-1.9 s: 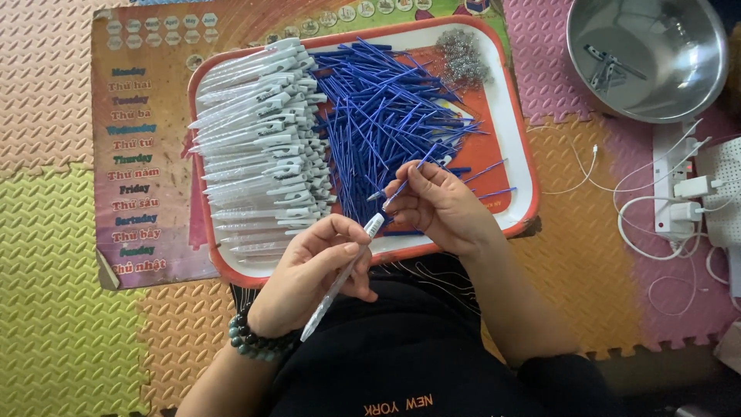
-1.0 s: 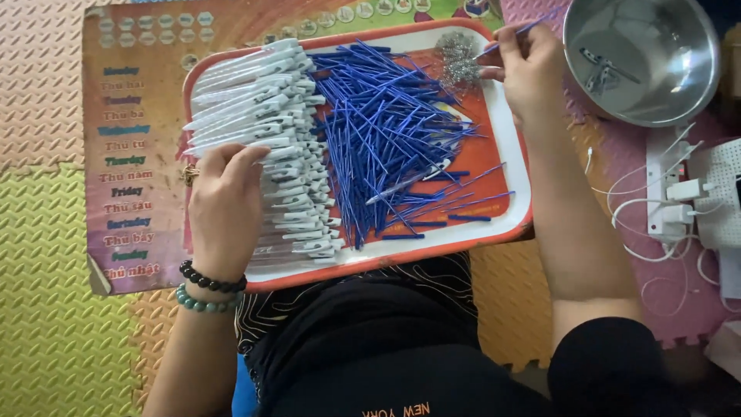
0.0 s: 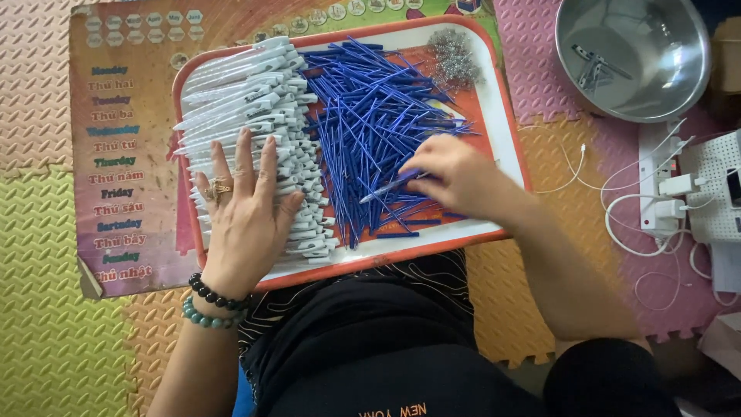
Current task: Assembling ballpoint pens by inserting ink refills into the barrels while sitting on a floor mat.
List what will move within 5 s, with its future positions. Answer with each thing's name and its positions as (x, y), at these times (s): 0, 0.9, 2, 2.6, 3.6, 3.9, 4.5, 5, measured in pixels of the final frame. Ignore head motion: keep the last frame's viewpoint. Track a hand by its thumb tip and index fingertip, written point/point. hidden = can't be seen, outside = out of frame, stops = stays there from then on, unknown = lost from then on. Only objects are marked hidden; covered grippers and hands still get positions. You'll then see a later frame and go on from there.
blue ink refill: hidden hidden (422, 207) (430, 211) (430, 217) (427, 218) (435, 215) (431, 222)
clear pen barrel with white clip: (401, 182) (368, 196) (377, 262) (378, 252) stops
left hand: (300, 193)/(269, 141) (350, 199)/(336, 155) (369, 241)/(373, 205) (364, 239)/(365, 192) (369, 238)/(361, 183) stops
right hand: (413, 189)/(405, 175) (405, 164)/(389, 155) (386, 222)/(384, 212) (377, 224)/(387, 218) (375, 217)/(387, 213) (373, 218)/(386, 214) (380, 218)/(391, 213) (371, 221)/(385, 217)

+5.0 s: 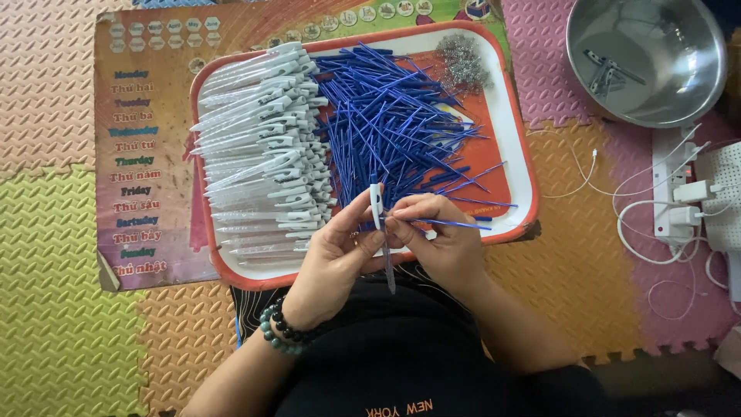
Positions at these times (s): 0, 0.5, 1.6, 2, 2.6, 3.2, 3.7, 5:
blue ink refill: (440, 222) (428, 253) (456, 156) (472, 127) (453, 80) (446, 74) stops
clear pen barrel with white clip: (383, 239) (381, 240) (379, 254) (379, 266) (371, 263) (378, 268) (372, 263) (360, 259)
blue pen plunger: hidden hidden (408, 180) (428, 147) (469, 108) (462, 104) stops
blue ink refill: hidden hidden hidden (393, 208) (381, 202) (395, 201) (402, 185) (415, 177)
left hand: (380, 234)/(375, 185) (380, 232)/(370, 182) (379, 248)/(391, 205) (379, 257)/(389, 199) (376, 249)/(377, 188) (384, 252)/(389, 198) (379, 242)/(388, 209) (369, 237)/(384, 211)
right hand: (383, 223)/(397, 219) (386, 225)/(381, 224) (418, 156)/(411, 162) (443, 112)/(436, 127) (457, 86)/(470, 60) (405, 170)/(394, 177) (413, 168)/(404, 174) (409, 182)/(413, 171)

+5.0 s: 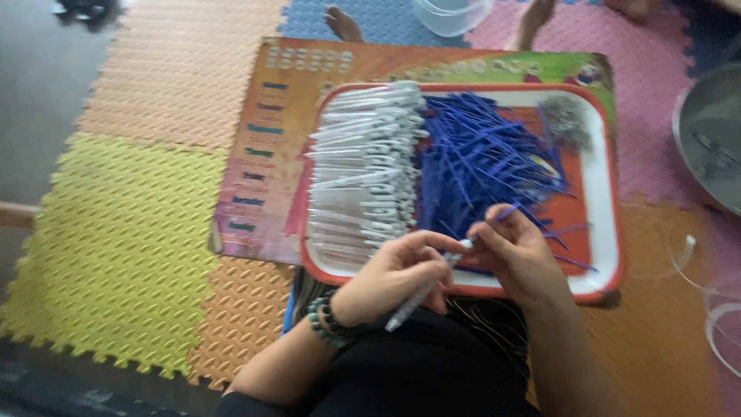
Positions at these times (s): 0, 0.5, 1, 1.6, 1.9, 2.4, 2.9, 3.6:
clear pen barrel with white clip: (428, 286) (403, 279) (314, 228) (343, 192) (350, 171) hidden hidden hidden
blue ink refill: (491, 225) (534, 207) (608, 133) (606, 124) (539, 237) hidden hidden hidden
left hand: (441, 268)/(459, 248) (410, 254)/(421, 211) (313, 223)/(317, 195) (322, 209)/(325, 191) (342, 168)/(352, 162) (377, 205)/(368, 159) (381, 215)/(364, 162) (374, 216)/(363, 167)
right hand: (484, 228)/(489, 219) (528, 206)/(538, 205) (595, 132)/(608, 129) (585, 139)/(601, 128) (524, 214)/(523, 210) (526, 232)/(531, 228) (533, 276)/(539, 261) (429, 241)/(425, 224)

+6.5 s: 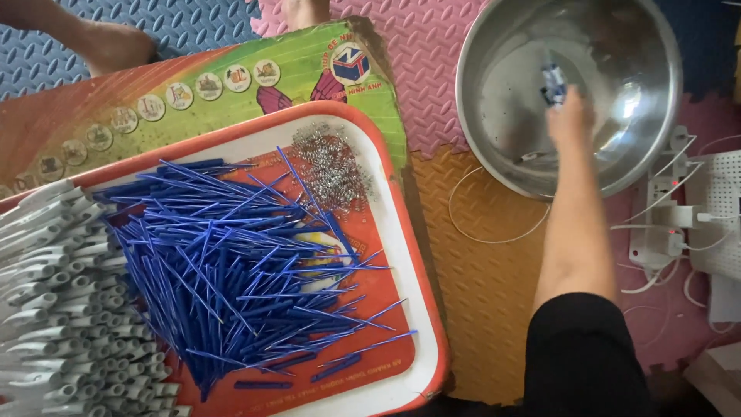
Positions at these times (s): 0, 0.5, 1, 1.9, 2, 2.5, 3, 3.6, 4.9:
bunch of assembled pens: (553, 83) (522, 148) (446, 187) (532, 121) (578, 147) outside outside outside outside
right hand: (553, 110)/(565, 96) (532, 159)/(537, 150) (443, 202)/(453, 188) (529, 112)/(528, 85) (546, 171)/(550, 139) (335, 396)/(312, 385) (359, 406)/(346, 380) outside outside/(375, 413)

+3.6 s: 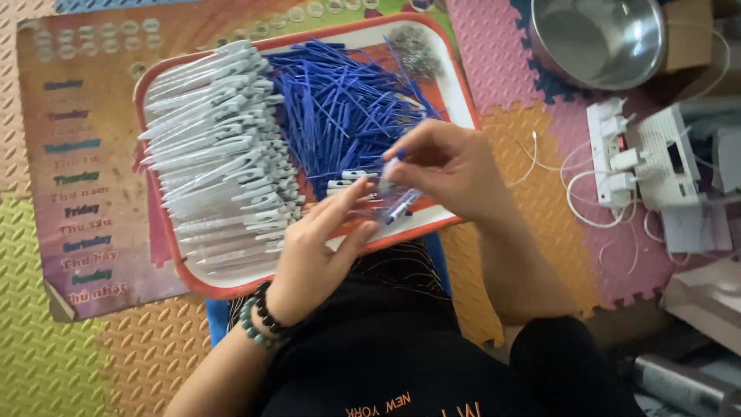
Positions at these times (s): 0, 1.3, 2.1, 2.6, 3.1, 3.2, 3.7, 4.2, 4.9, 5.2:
clear pen barrel with white clip: (387, 185) (333, 231) (328, 248) (327, 241) (329, 239) (329, 238) (327, 238) (325, 241) (325, 241) (322, 248)
blue ink refill: hidden (395, 159) (351, 203) (389, 207) (381, 214) (381, 214) (381, 217) (392, 218) (411, 201) (431, 164)
left hand: (376, 222)/(369, 178) (329, 235)/(329, 202) (330, 246)/(326, 215) (324, 235)/(331, 205) (326, 235)/(331, 204) (326, 235)/(329, 202) (324, 232)/(327, 201) (326, 242)/(329, 213) (324, 234)/(321, 201) (319, 240)/(320, 204)
right hand: (382, 178)/(387, 151) (386, 184)/(394, 150) (368, 178)/(350, 177) (351, 220)/(359, 215) (335, 222)/(345, 213) (333, 220)/(344, 213) (328, 220)/(341, 214) (340, 228)/(356, 217) (364, 202)/(377, 196) (383, 177)/(382, 160)

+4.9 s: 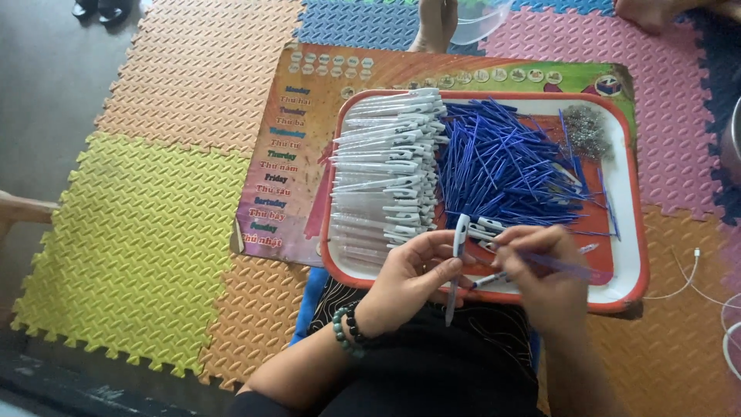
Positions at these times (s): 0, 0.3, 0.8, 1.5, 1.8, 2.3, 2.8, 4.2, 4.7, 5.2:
clear pen barrel with white clip: (455, 269) (451, 274) (452, 291) (445, 289) (442, 292) (439, 293) (419, 285) (409, 244) (354, 241) (348, 228)
blue ink refill: (549, 262) (577, 237) (534, 227) (544, 238) (558, 230) hidden hidden hidden hidden hidden
blue ink refill: hidden hidden hidden hidden hidden hidden (462, 247) (461, 251) (461, 246) (578, 209)
left hand: (459, 261)/(462, 235) (453, 265)/(459, 237) (455, 287)/(463, 256) (445, 286)/(457, 259) (445, 289)/(455, 260) (445, 278)/(456, 251) (429, 259)/(443, 251) (409, 258)/(427, 245) (397, 248)/(402, 232) (356, 230)/(319, 190)
right hand: (501, 248)/(516, 248) (523, 234)/(527, 219) (478, 232)/(478, 239) (485, 232)/(482, 233) (499, 216)/(491, 211) (496, 198)/(525, 146) (469, 248)/(448, 239) (461, 254)/(454, 249) (456, 259)/(451, 251) (565, 218)/(566, 213)

